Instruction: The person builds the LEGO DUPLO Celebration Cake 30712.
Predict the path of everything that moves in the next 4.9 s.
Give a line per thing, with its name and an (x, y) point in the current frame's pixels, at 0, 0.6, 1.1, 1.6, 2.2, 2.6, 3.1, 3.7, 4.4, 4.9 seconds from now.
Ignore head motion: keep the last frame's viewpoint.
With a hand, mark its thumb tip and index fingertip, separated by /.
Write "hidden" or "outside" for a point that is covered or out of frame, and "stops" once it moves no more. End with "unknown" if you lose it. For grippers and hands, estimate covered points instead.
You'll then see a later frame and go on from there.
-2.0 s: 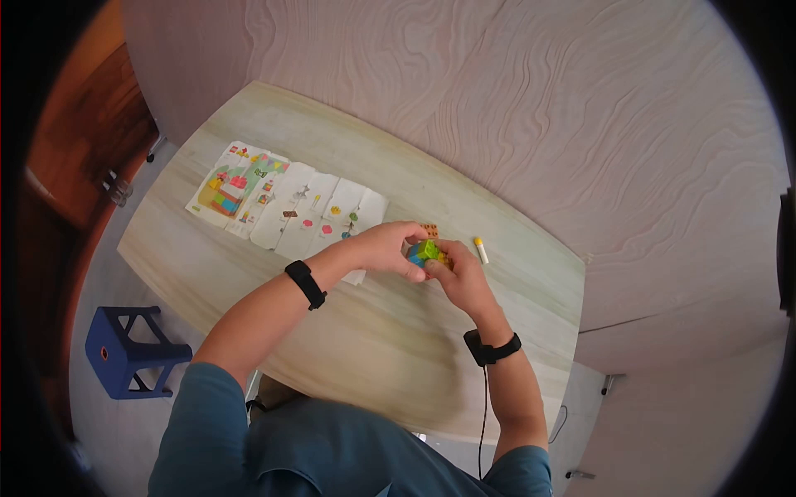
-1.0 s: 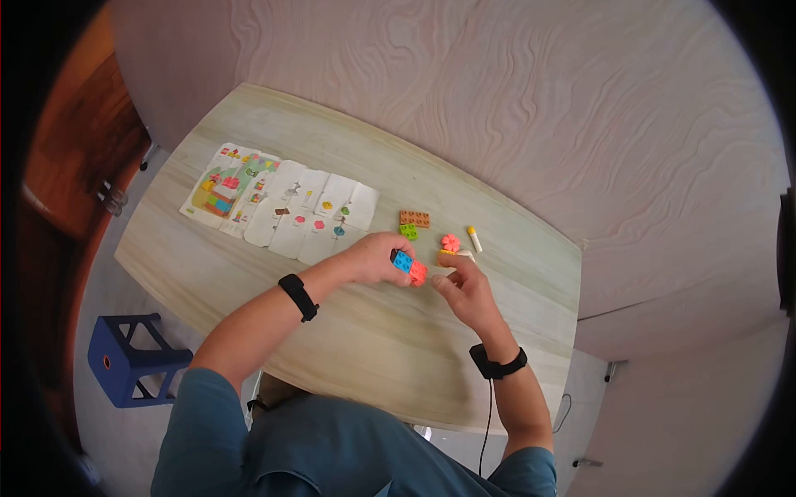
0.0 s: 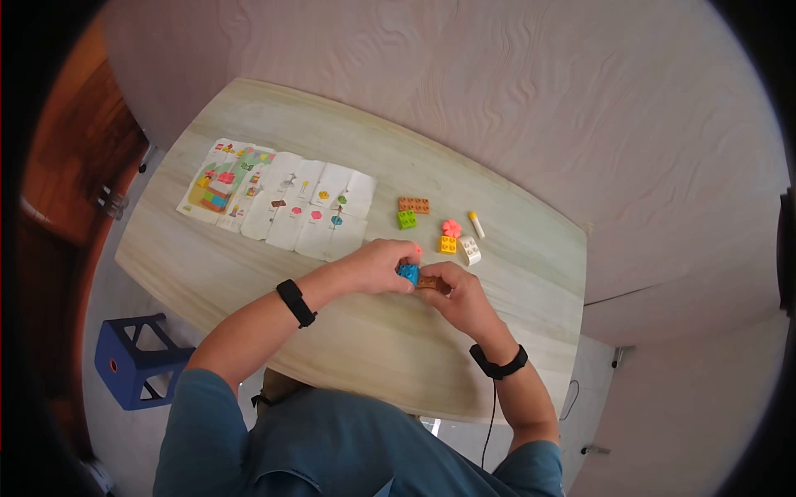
blue square brick: (408, 273) (394, 240) (422, 234) (421, 238) stops
white curved brick: (470, 250) (470, 250) (470, 250) (470, 250) (470, 250) (470, 247) (450, 251) stops
brown 2x4 plate: (425, 282) (430, 304) (412, 300) (414, 304) (414, 304) (395, 301) (393, 302) (396, 302) (398, 299) (395, 308)
left hand: (407, 286)/(411, 264) (392, 250)/(395, 226) (406, 244)/(416, 231) (443, 255)/(436, 251) (417, 284)/(410, 274) (383, 309)/(385, 287) (380, 311)/(391, 285) (390, 314)/(415, 267) (385, 314)/(413, 270) (379, 309)/(387, 289)
right hand: (426, 289)/(425, 266) (437, 317)/(437, 305) (424, 311)/(422, 298) (482, 228)/(483, 220) (486, 238)/(486, 233) (475, 252)/(477, 245) (455, 267)/(460, 248) (473, 236)/(484, 222) (466, 244)/(474, 232) (466, 244)/(474, 233)

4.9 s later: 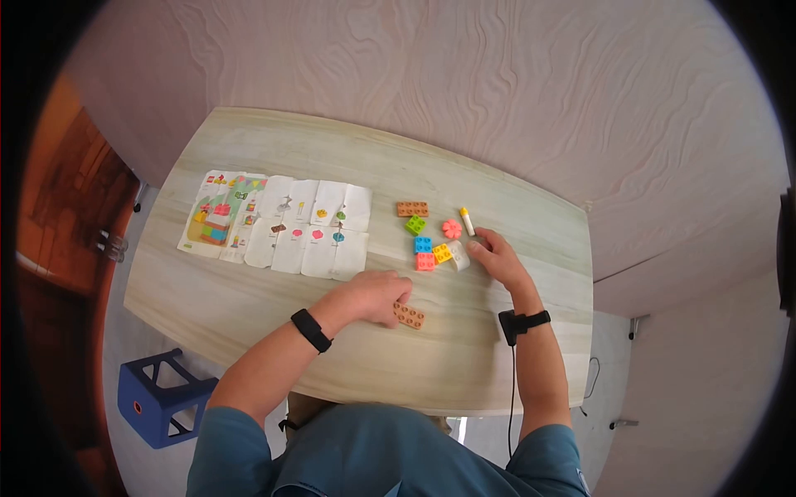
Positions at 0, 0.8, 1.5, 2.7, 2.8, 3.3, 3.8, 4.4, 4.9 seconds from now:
lime green square brick: (415, 225) (415, 225) (415, 225) (411, 230) (411, 231) (436, 252) (458, 283) stops
blue square brick: (423, 245) (423, 245) (423, 245) (423, 245) (423, 245) (423, 245) (423, 245) (415, 265) (408, 310)
right hand: (469, 242)/(475, 229) (443, 273)/(441, 263) (470, 260)/(471, 245) (410, 235)/(402, 219) (413, 235)/(402, 220) (444, 262)/(434, 237) (459, 282)/(455, 265) (417, 270)/(411, 252) (412, 315)/(407, 302)

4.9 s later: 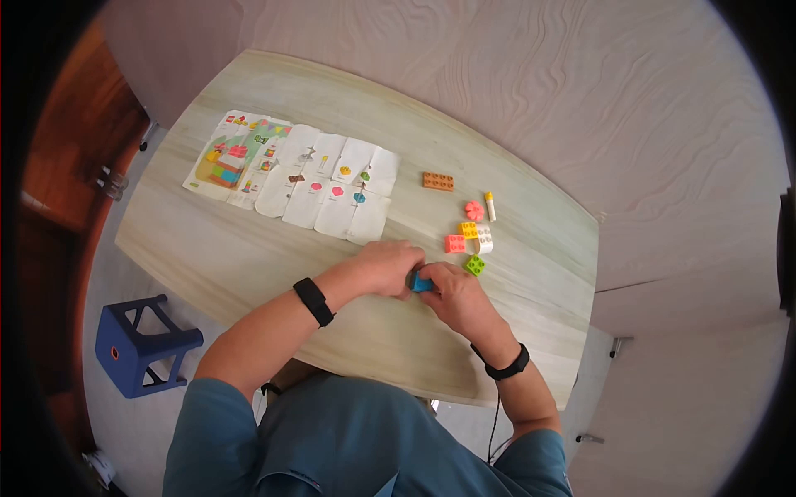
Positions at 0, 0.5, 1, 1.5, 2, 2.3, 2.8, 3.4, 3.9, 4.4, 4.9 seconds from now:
lime green square brick: (474, 265) (474, 265) (474, 265) (474, 265) (474, 273) (473, 276) (478, 273) (475, 281) (474, 284) (469, 289) (467, 289)
blue square brick: (422, 283) (423, 290) (426, 280) (422, 271) (422, 274) (421, 268) (422, 270) (425, 273) (428, 265) (431, 268) (436, 267)
brown 2x4 plate: (430, 285) (434, 284) (438, 283) (433, 271) (433, 270) (432, 271) (433, 271) (433, 273) (436, 268) (440, 275) (446, 271)
left hand: (404, 293)/(413, 267) (407, 297)/(415, 267) (422, 294)/(417, 273) (416, 279)/(416, 259) (412, 287)/(409, 271) (414, 277)/(415, 256) (418, 275)/(422, 254) (420, 279)/(416, 269) (424, 267)/(422, 255) (428, 272)/(427, 261) (433, 274)/(435, 257)
right hand: (425, 289)/(424, 275) (428, 298)/(427, 280) (441, 297)/(441, 268) (487, 267)/(488, 249) (485, 282)/(477, 260) (487, 283)/(475, 259) (491, 283)/(484, 253) (490, 288)/(479, 264) (482, 298)/(479, 269) (477, 297)/(465, 278) (467, 301)/(468, 273)

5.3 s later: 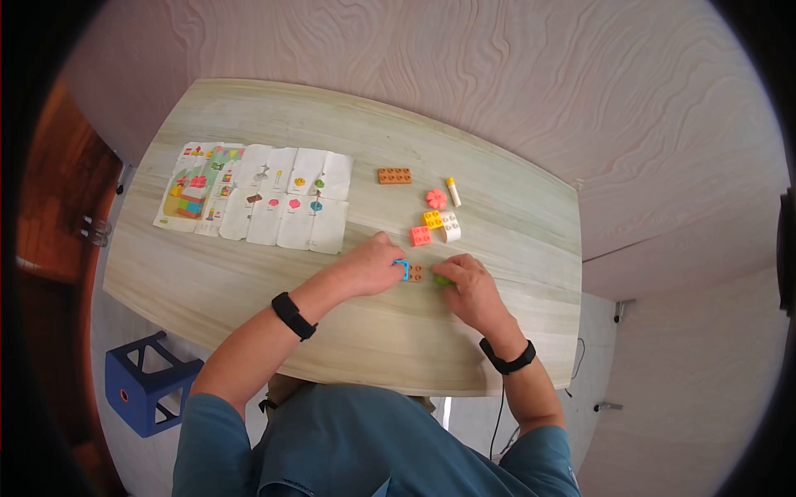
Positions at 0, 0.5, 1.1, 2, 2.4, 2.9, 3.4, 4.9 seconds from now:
lime green square brick: (442, 278) (420, 271) (419, 279) (419, 282) (420, 281) (423, 278) hidden (407, 283)
coral square brick: (419, 235) (419, 235) (419, 235) (419, 235) (419, 235) (419, 235) (419, 235) (423, 266)
yellow square brick: (432, 219) (432, 219) (432, 219) (450, 270) (443, 284) (444, 296) (407, 281) (390, 273)
left hand: (401, 267)/(400, 257) (395, 282)/(402, 263) (410, 292)/(406, 267) (389, 286)/(403, 265) (387, 284)/(402, 266) (391, 286)/(401, 266) (391, 291)/(400, 267) (380, 284)/(384, 263)
right hand: (447, 285)/(439, 264) (431, 283)/(419, 254) (435, 276)/(428, 254) (450, 272)/(451, 258) (450, 292)/(445, 273) (451, 302)/(439, 280) (413, 289)/(408, 266) (430, 276)/(426, 253)

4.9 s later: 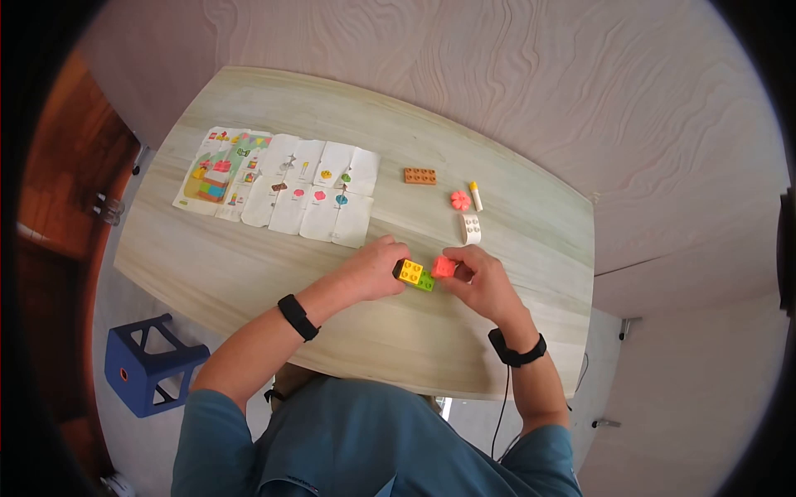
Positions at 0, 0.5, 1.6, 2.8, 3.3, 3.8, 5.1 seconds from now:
coral square brick: (443, 267) (436, 283) (444, 266) (445, 255) stops
yellow square brick: (410, 272) (419, 278) (426, 262) (427, 250) stops
left hand: (399, 282)/(404, 261) (406, 283)/(410, 264) (413, 270)/(417, 249) (410, 263)/(410, 246) (413, 261)/(416, 233) (409, 268)/(417, 233) (406, 214)/(418, 184)
right hand: (450, 277)/(447, 254) (433, 291)/(433, 267) (435, 280)/(441, 246) (442, 293)/(442, 269) (444, 292)/(443, 263) (445, 294)/(444, 264) (451, 287)/(446, 261)

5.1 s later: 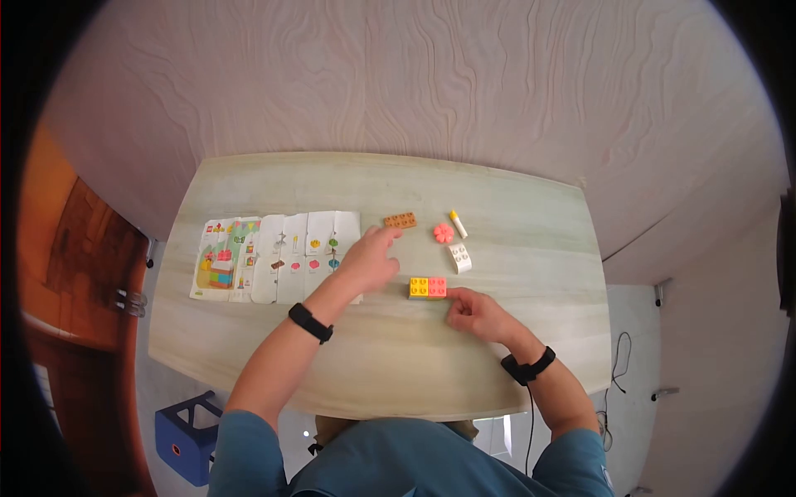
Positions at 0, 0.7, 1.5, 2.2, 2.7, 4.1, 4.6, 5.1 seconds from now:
brown 2x4 plate: (399, 221) (407, 245) (408, 249) (406, 249) (429, 286) (431, 288) (431, 288) (423, 287)
coral flower piece: (443, 234) (443, 234) (443, 234) (443, 234) (443, 234) (440, 233) (442, 245) (434, 282)
left hand: (391, 261)/(396, 230) (404, 254)/(398, 241) (403, 255)/(401, 242) (398, 255)/(398, 239) (420, 292)/(422, 273) (417, 295)/(422, 278) stops
right hand: (451, 316)/(442, 293) (457, 312)/(445, 298) (470, 268)/(462, 247) (468, 268)/(468, 247) (465, 271)/(466, 248) (440, 235)/(441, 229) (441, 245)/(440, 238) (430, 296)/(435, 278)

